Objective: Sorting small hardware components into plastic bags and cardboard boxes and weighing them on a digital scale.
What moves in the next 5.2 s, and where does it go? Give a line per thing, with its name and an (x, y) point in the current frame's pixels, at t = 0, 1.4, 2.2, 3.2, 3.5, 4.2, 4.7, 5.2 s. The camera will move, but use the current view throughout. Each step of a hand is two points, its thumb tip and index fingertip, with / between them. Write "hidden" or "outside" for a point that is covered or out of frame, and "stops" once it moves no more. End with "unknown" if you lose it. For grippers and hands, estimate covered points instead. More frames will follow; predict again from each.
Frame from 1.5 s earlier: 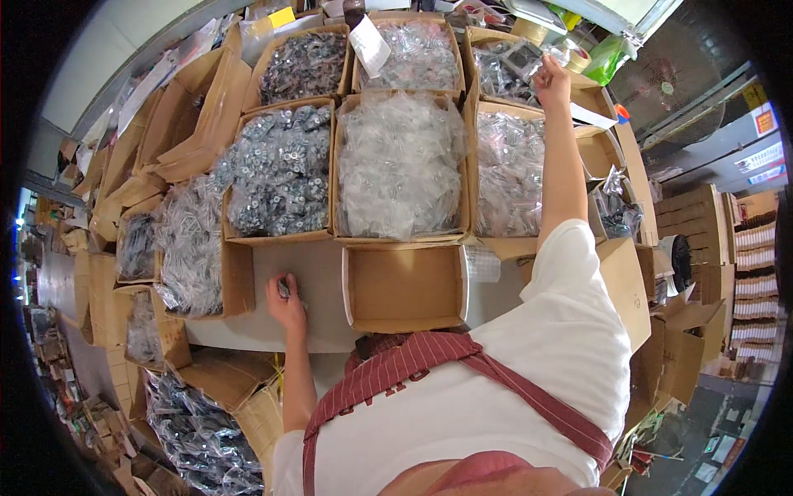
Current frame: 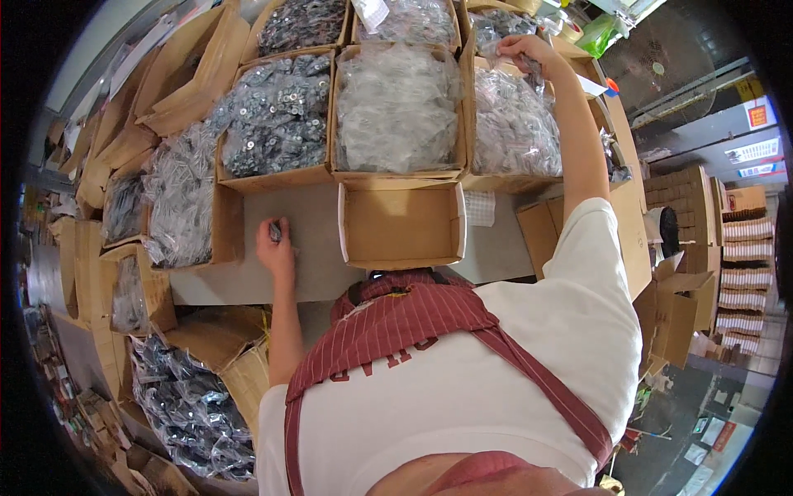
small bag of dark hardware: (275, 231) (315, 212) (405, 214) (380, 210) (380, 210) hidden hidden hidden
bag of dark square plates: (532, 68) (453, 189) (424, 241) (424, 241) (424, 241) (424, 241) (424, 241) hidden
small clear bag of fasteners: (502, 62) (406, 200) (406, 210) (406, 210) (406, 210) (406, 210) hidden hidden
bag of shiny silver fittings: hidden hidden hidden (195, 136) (187, 145) (354, 209) (376, 231) (376, 231)
left hand: (284, 220)/(276, 221) (311, 218)/(304, 214) (386, 210)/(390, 174) (172, 111)/(179, 113) (174, 138)/(175, 137) (374, 168)/(375, 185) (250, 140)/(262, 135) (125, 187)/(119, 185)
right hand: (501, 52)/(497, 53) (401, 185)/(402, 181) (499, 227)/(496, 221) (501, 228)/(505, 220) (502, 225)/(502, 220) (502, 226)/(499, 223) (501, 224)/(502, 218) (518, 228)/(517, 224)

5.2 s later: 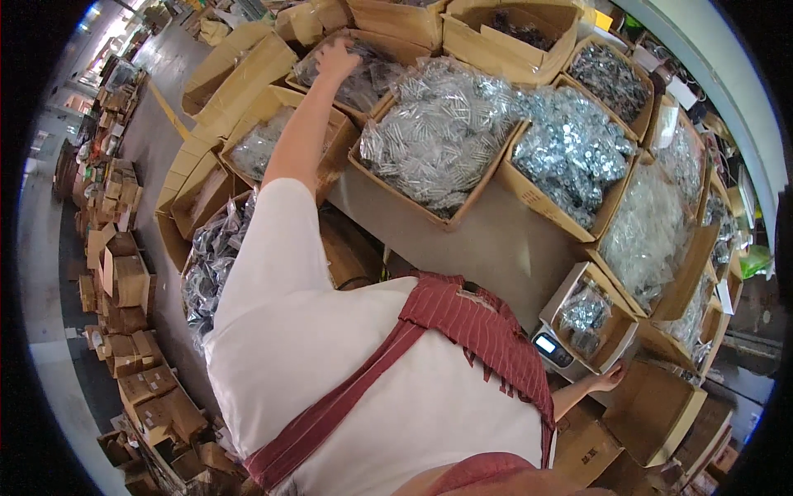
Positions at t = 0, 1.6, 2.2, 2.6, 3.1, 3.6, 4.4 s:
clear bag of small black screws: (351, 60) (278, 70) (277, 94) (284, 129) (235, 99) hidden hidden
small clear bag of silver screws: hidden hidden hidden (294, 139) (240, 101) hidden hidden
clear bag of pale small parts: hidden hidden hidden hidden hidden (241, 63) (229, 75)
left hand: (352, 53)/(345, 46) (235, 49)/(260, 21) (268, 85)/(273, 79) (295, 123)/(292, 121) (229, 85)/(231, 86) (222, 63)/(213, 67) (219, 64)/(221, 67)

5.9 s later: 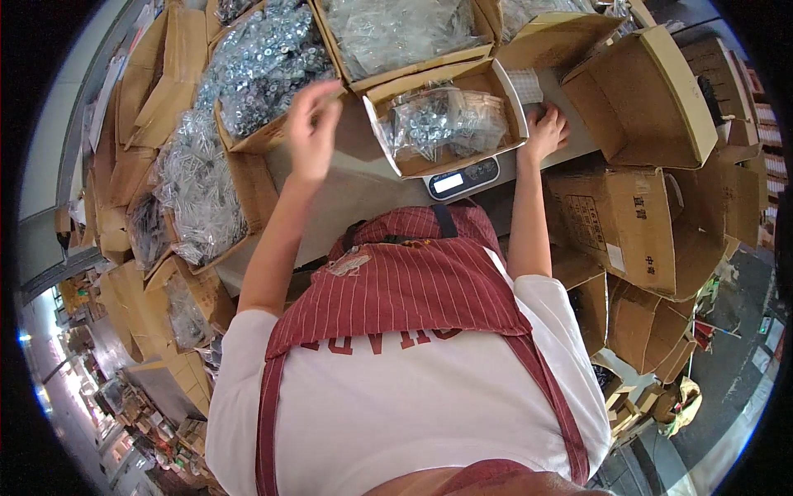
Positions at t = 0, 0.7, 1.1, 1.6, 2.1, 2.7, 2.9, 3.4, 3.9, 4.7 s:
left hand: (341, 105)/(338, 87) (320, 153)/(317, 136) (321, 154)/(319, 140) (365, 221)/(357, 208) (303, 366)/(295, 356) (223, 396)/(223, 396) (228, 377)/(227, 377) (269, 349)/(258, 343) (236, 347)/(230, 345) (248, 342)/(244, 337)
right hand: (536, 115)/(546, 107) (529, 112)/(541, 103) (529, 119)/(531, 112) (553, 149)/(549, 147) (335, 264)/(362, 262) (290, 229)/(288, 221) stops

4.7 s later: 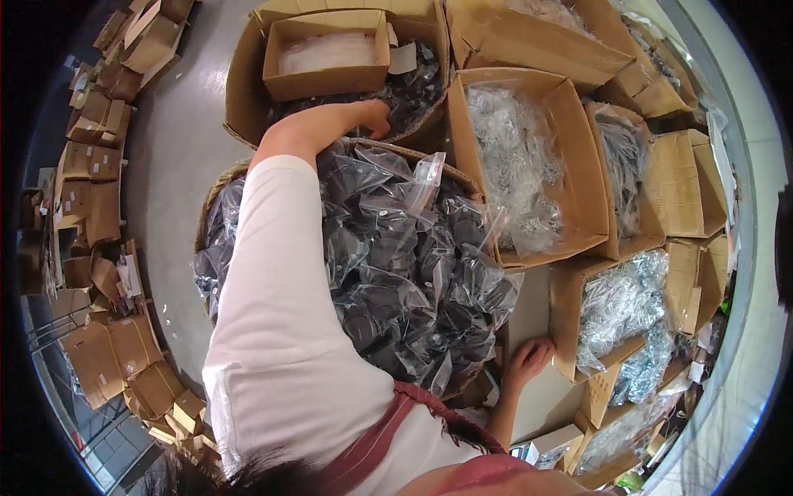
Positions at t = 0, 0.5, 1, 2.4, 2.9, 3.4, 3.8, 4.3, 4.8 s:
bag of round black plastic parts: hidden (395, 65) (456, 182) (562, 443) (565, 442) (546, 471) (536, 491) outside (504, 479)
bag of round black plastic parts: hidden (409, 52) (463, 196) (579, 454) (548, 466) (525, 488) outside outside outside
left hand: (370, 134)/(374, 123) (418, 73)/(410, 70) (427, 178)/(453, 167) (558, 436)/(585, 443) (558, 457)/(571, 439) (542, 475)/(554, 466) (558, 492)/outside outside (519, 481)/(497, 489)
right hand: (534, 343)/(536, 342) (529, 341)/(533, 340) (533, 336)/(535, 333) (568, 428)/(564, 404) (537, 476)/(553, 467) outside/(523, 491) outside outside outside

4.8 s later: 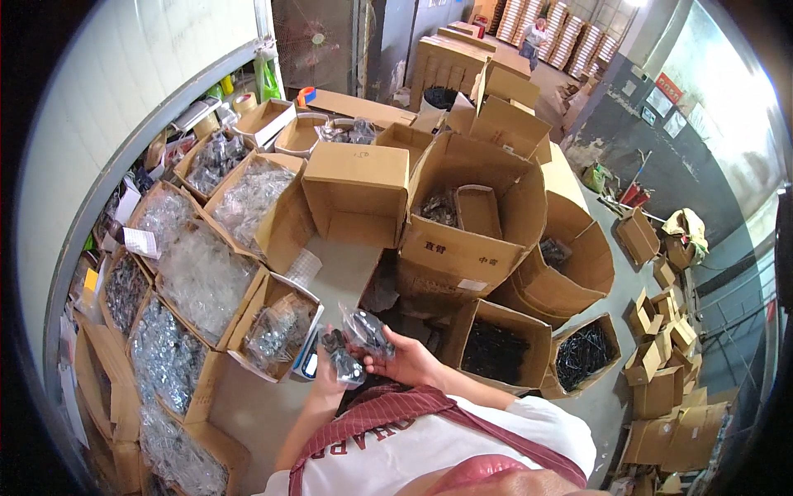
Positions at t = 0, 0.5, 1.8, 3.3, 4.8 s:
bag of round black plastic parts: (339, 356) (359, 335) (390, 328) (359, 314) (326, 304)
bag of round black plastic parts: (368, 332) (391, 339) (435, 321) (423, 326) (335, 292)
left hand: (326, 328)/(358, 331) (352, 298)/(360, 318) (385, 323)/(394, 317) (357, 340)/(363, 303) (345, 324)/(338, 291)
right hand: (388, 327)/(362, 335) (410, 341)/(385, 337) (455, 333)/(437, 320) (419, 342)/(418, 335) (455, 201)/(459, 201)

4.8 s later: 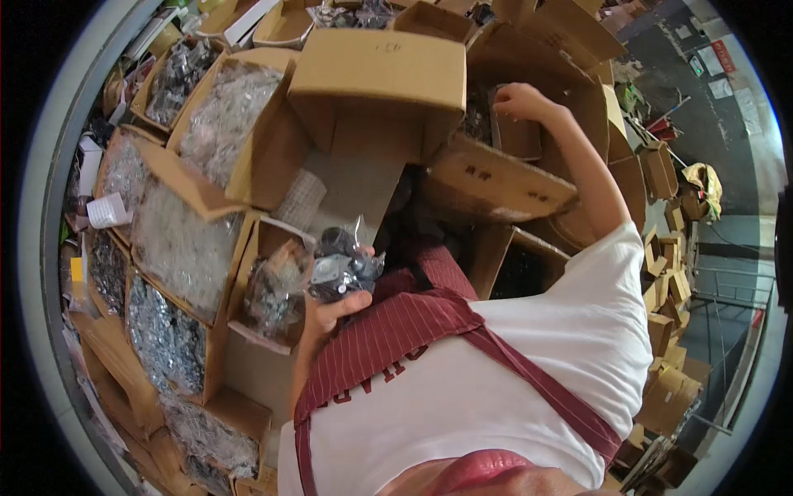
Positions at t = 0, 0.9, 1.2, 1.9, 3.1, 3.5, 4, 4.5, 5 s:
bag of round black plastic parts: (337, 270) (373, 197) (367, 227) (387, 312) (501, 287) (496, 300) (485, 296) (480, 290) (523, 276)
bag of round black plastic parts: (348, 252) (383, 187) (374, 215) (399, 303) (508, 280) (500, 293) (490, 290) (485, 284) (529, 271)
bag of metal hinges: hidden (443, 174) (467, 144) (578, 203) (501, 266) (491, 284) (482, 280) (476, 276) (525, 258)
zip bag of black components: hidden hidden hidden hidden hidden hidden hidden (532, 216) (613, 199)
left hand: (365, 297)/(351, 246) (396, 203)/(384, 184) (383, 241)/(377, 210) (392, 338)/(408, 278) (506, 305)/(499, 280) (512, 314)/(498, 293) (503, 309)/(492, 293) (492, 320)/(488, 303) (527, 297)/(524, 278)
right hand: (495, 107)/(499, 107) (436, 173)/(440, 171) (471, 149)/(472, 149) (610, 229)/(602, 219) (572, 175)/(571, 164) (525, 221)/(512, 205) (527, 248)/(519, 237) (523, 224)/(520, 222) (624, 208)/(622, 206)

